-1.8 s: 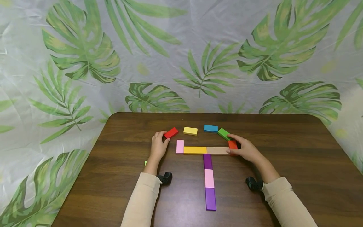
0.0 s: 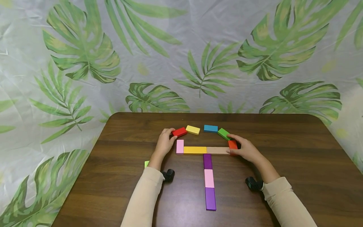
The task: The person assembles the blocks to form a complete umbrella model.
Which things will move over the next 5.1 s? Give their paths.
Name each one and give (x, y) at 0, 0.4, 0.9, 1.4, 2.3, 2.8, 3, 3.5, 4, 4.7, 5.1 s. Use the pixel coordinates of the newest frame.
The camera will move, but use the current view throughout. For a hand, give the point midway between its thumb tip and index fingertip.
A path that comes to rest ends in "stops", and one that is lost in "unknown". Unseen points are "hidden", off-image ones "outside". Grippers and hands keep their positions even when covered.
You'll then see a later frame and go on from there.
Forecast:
small red block: (179, 132) (182, 132) (182, 133) (185, 133) (186, 134) stops
left hand: (179, 133) (182, 133) (182, 132) (183, 133) (185, 134) (184, 135) (183, 137) (183, 141) (183, 142) (185, 135) (191, 129)

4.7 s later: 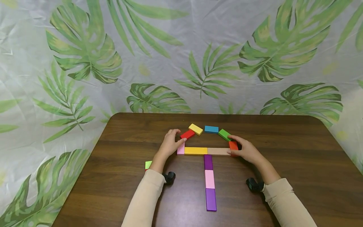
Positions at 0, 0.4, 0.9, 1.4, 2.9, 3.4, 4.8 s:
pale yellow block: (196, 129) (196, 129) (196, 129) (196, 129) (193, 123) (185, 124) (184, 126)
left hand: (186, 135) (192, 130) (197, 128) (197, 128) (195, 124) (187, 124) (184, 124)

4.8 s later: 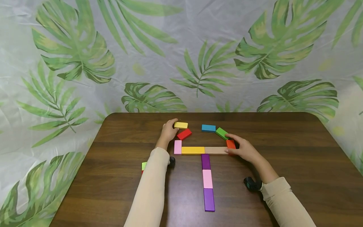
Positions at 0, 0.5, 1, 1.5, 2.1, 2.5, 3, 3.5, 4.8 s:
pale yellow block: (181, 125) (180, 125) (186, 121) (195, 123) (197, 127) (195, 126) (194, 124) (195, 124) (194, 127)
left hand: (181, 123) (180, 125) (186, 122) (195, 123) (197, 128) (195, 126) stops

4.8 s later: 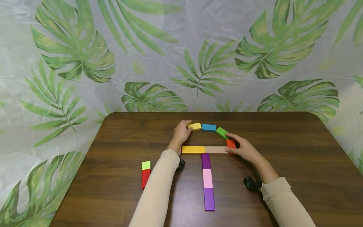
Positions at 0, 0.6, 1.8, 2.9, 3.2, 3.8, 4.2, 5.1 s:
left hand: (195, 125) (194, 126) (189, 130) (186, 128) (182, 128) (179, 147) stops

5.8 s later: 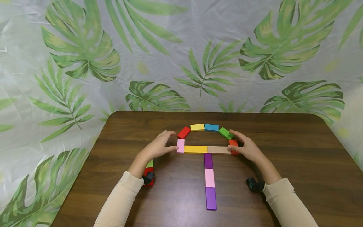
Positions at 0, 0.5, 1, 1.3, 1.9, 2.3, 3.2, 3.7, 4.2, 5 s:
red rectangular block: (149, 175) (149, 175) (149, 175) (149, 175) (149, 175) (149, 175) (149, 178) (149, 178) (149, 178) (157, 177)
teal block: hidden hidden (278, 189) (278, 189) (278, 189) (278, 189) (278, 189) (278, 189) (277, 187) (266, 191)
left hand: (179, 140) (168, 140) (155, 155) (152, 164) (152, 173) (152, 175) (154, 178) (152, 178) (152, 177) (161, 177)
right hand: (231, 138) (237, 134) (251, 145) (257, 155) (269, 171) (276, 177) (277, 184) (277, 186) (277, 183) (266, 189)

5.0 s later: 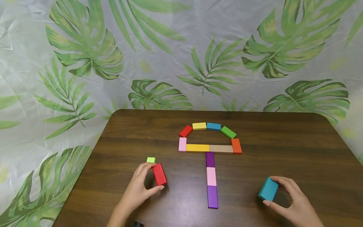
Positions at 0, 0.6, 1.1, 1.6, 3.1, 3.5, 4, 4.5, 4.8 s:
red rectangular block: (159, 175) (174, 183) (183, 192) (188, 197) (191, 203) (192, 205) (195, 209) stops
teal block: (268, 190) (243, 202) (224, 215) (217, 218) (211, 220) stops
left hand: (163, 175) (177, 183) (186, 193) (191, 197) (191, 197) (193, 199) (196, 204) stops
right hand: (268, 188) (243, 201) (226, 212) (217, 217) (211, 219) (210, 220) (210, 219) (210, 216) (209, 210)

